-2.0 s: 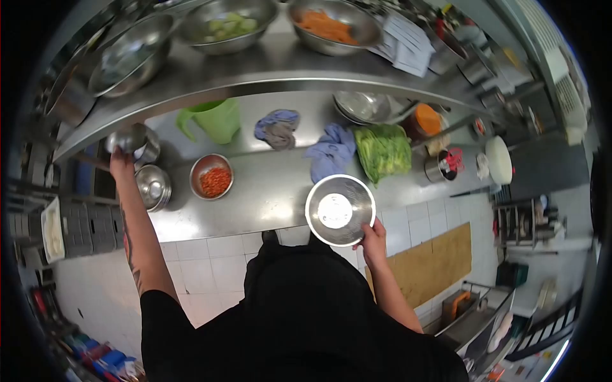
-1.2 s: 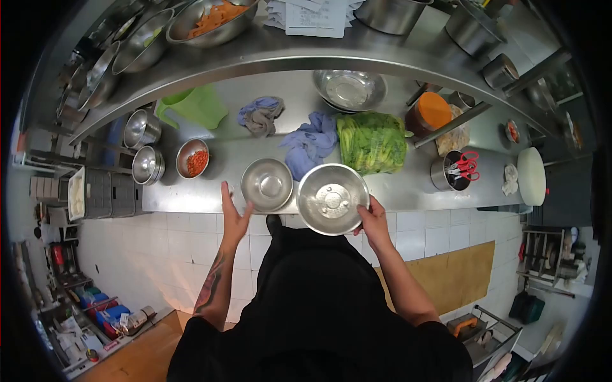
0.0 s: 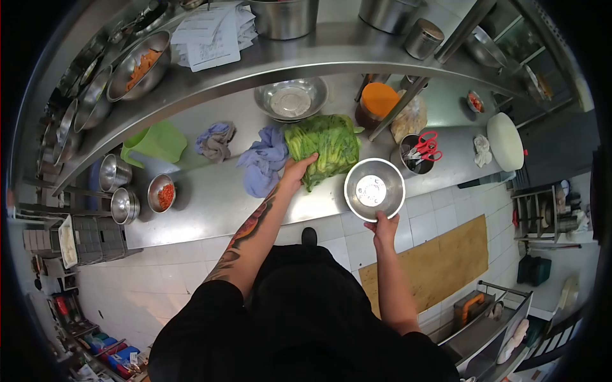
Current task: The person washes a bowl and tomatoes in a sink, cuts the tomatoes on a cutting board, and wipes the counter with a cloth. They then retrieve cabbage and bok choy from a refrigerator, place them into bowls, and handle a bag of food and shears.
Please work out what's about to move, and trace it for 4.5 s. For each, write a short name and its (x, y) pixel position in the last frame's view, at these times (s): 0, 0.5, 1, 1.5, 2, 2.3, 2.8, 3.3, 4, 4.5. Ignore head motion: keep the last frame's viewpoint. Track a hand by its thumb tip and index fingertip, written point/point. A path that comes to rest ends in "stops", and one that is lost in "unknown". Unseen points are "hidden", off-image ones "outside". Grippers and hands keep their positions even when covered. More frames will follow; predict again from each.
perforated steel strainer bowl: (374, 190) (378, 180) (349, 153) (349, 153) hidden hidden hidden hidden hidden hidden
green plastic bag of bok choy: (323, 147) (318, 152) (227, 228) (126, 289) (82, 276) (66, 283) (62, 283) (54, 274) (50, 278) (46, 264)
left hand: (314, 151)/(311, 150) (307, 166)/(302, 159) (213, 249)/(215, 231) (127, 305)/(124, 289) (138, 332)/(141, 332) (193, 346)/(199, 344) (102, 333)/(104, 333) (129, 329)/(131, 328) (89, 318)/(91, 319) (85, 298)/(88, 300)
right hand: (378, 208)/(387, 204) (380, 201)/(384, 199) (328, 190)/(324, 192) (142, 255)/(145, 257) (84, 258)/(85, 263) (66, 269)/(69, 273) (66, 270)/(67, 273) (57, 262)/(59, 265) (54, 269)/(55, 269) (53, 255)/(54, 255)

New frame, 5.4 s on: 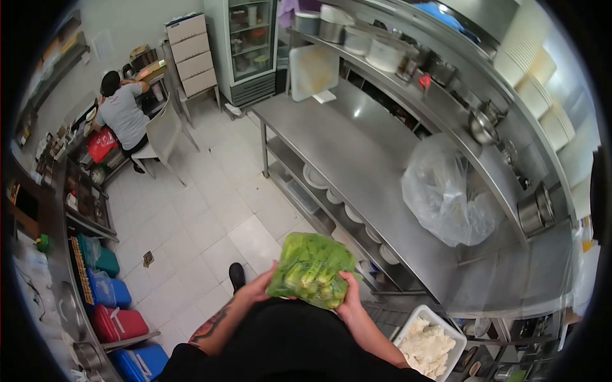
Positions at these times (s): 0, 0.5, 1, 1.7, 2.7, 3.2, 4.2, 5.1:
green plastic bag of bok choy: (312, 270) (277, 202) (244, 92) (311, 170) (373, 173) (373, 173) (373, 173) hidden
glass refrigerator door: (251, 38) (251, 38) (251, 38) (251, 38) (251, 38) (241, 21) (254, 18) (198, 163)
left hand: (275, 258)/(296, 266) (163, 224)/(171, 227) (164, 220)/(166, 223) (156, 191)/(158, 194) (247, 35)/(249, 35) outside (281, 11)/(275, 12) (240, 100)/(234, 105)
right hand: (343, 269)/(328, 266) (303, 209)/(290, 201) (255, 104)/(260, 90) (320, 185)/(324, 182) (250, 87)/(249, 91) (297, 64)/(299, 67) (279, 62)/(278, 66) (263, 62)/(262, 64)

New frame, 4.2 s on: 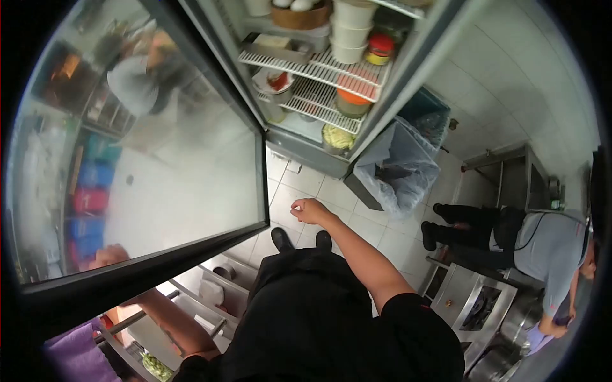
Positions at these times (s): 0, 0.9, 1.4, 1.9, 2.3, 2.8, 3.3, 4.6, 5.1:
glass refrigerator door: (143, 158) (197, 163) stops
steel container heaped with cabbage: (338, 138) (338, 138) (339, 135) (319, 143) (301, 166) (290, 172) (275, 198) (240, 352) (245, 370)
steel container of chopped cabbage: hidden (322, 111) (322, 111) (341, 109) (345, 114) (335, 130) (317, 146) (253, 347) (257, 347)
left hand: (109, 289)/(110, 265) (168, 219)/(167, 212) (326, 137)/(320, 137) (305, 151)/(300, 152) (288, 172)/(283, 174) (278, 180)/(273, 182) (267, 210)/(261, 212) (250, 362)/(250, 360) (264, 354)/(265, 345)
right hand: (291, 210)/(293, 207) (323, 151)/(323, 149) (334, 125)/(338, 118) (345, 108)/(342, 108) (350, 117)/(348, 118) (341, 139)/(342, 136) (323, 155)/(330, 146) (254, 336)/(251, 328) (265, 248)/(262, 246)

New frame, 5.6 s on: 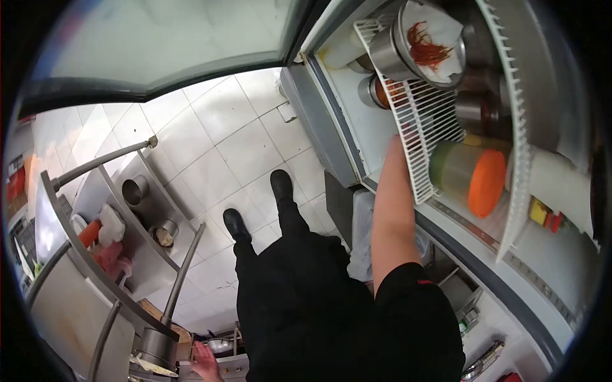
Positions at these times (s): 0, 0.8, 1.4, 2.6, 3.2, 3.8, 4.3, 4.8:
glass refrigerator door: (167, 48) (167, 48) (167, 48) (167, 48) (571, 176) hidden hidden hidden
paper-lined cylindrical steel container: hidden (378, 150) (211, 168) (83, 174) (98, 117) (69, 115) (45, 178) (93, 286)
bunch of loose bok choy: hidden (374, 145) (217, 156) (101, 147) (114, 114) (89, 115) (68, 170) (118, 280)
left hand: (187, 357)/(192, 344) (194, 293)/(201, 283) (167, 242)/(158, 227) (72, 264)/(67, 250) (60, 177)/(57, 167) (32, 151)/(33, 148) (20, 212)/(23, 215) (57, 293)/(64, 294)
right hand: (415, 120)/(415, 118) (388, 156)/(393, 156) (214, 225)/(208, 210) (146, 326)/(157, 312) (349, 292)/(366, 268) (150, 51)/(164, 51) unknown

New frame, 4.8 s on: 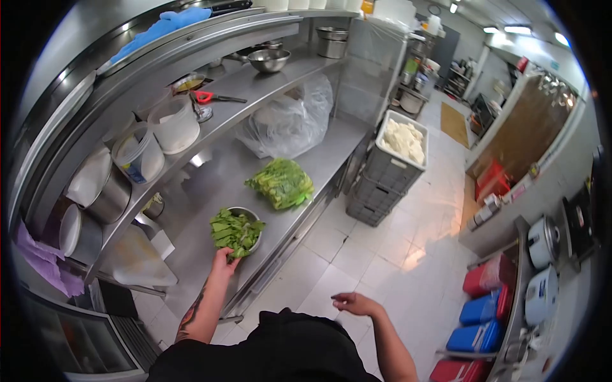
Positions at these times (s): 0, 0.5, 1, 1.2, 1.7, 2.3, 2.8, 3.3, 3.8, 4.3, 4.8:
paper-lined cylindrical steel container: (238, 232) (236, 233) (236, 239) (228, 247) (228, 247) (228, 247) (228, 247) (228, 247) (228, 247) (223, 239) (212, 228)
steel mixing bowl: (269, 59) (269, 59) (263, 56) (258, 54) (296, 31) (265, 199) (241, 198) stops
bunch of loose bok choy: (235, 231) (231, 240) (231, 251) (224, 250) (224, 250) (224, 250) (224, 261) (218, 253) (215, 241) (225, 188) (242, 205)
left hand: (230, 247)/(230, 242) (232, 232)/(231, 233) (228, 229)/(229, 233) (230, 228)/(231, 233) (230, 229)/(233, 233) (197, 236)/(185, 224) (199, 233)/(204, 223) (193, 221)/(195, 213) (168, 226)/(163, 223) (206, 251)/(198, 253) (201, 248)/(193, 251)
right hand: (334, 303)/(332, 296) (291, 56)/(294, 57) (271, 48)/(272, 47) (265, 42)/(268, 40) (309, 27)/(307, 28) (280, 194)/(276, 193) (264, 212)/(264, 209) (241, 204)/(234, 195) (203, 221)/(194, 212) (216, 177)/(210, 168) (235, 198)/(235, 187)

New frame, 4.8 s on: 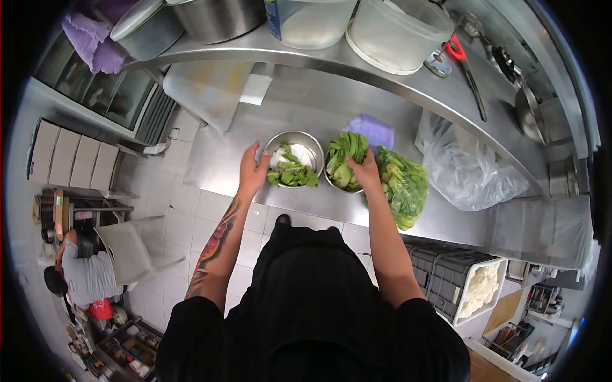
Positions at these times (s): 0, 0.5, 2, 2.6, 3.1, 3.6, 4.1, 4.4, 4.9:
paper-lined cylindrical steel container: (293, 159) (293, 159) (293, 159) (293, 159) (293, 159) (368, 183) (448, 221) (480, 266) hidden
steel mixing bowl: (348, 170) (348, 170) (348, 170) (358, 172) (352, 173) (376, 255) (434, 325) (460, 338) (475, 362)
bunch of loose bok choy: (346, 159) (352, 162) (357, 162) (365, 165) (359, 163) (386, 245) (444, 323) (467, 336) (481, 366)
left hand: (265, 150)/(259, 140) (290, 162)/(278, 160) (297, 147)/(300, 135) (293, 147)/(298, 141) (273, 151)/(262, 134) (335, 173)/(340, 158) (432, 215)/(430, 207) (461, 303)/(457, 291) (480, 363)/(487, 359)
right hand: (348, 155)/(362, 143) (308, 182)/(309, 166) (349, 171)/(369, 158) (366, 198)/(384, 184) (354, 187)/(354, 189) (382, 270)/(381, 262) (428, 336)/(428, 335) (453, 349)/(452, 351) (470, 365)/(469, 367)

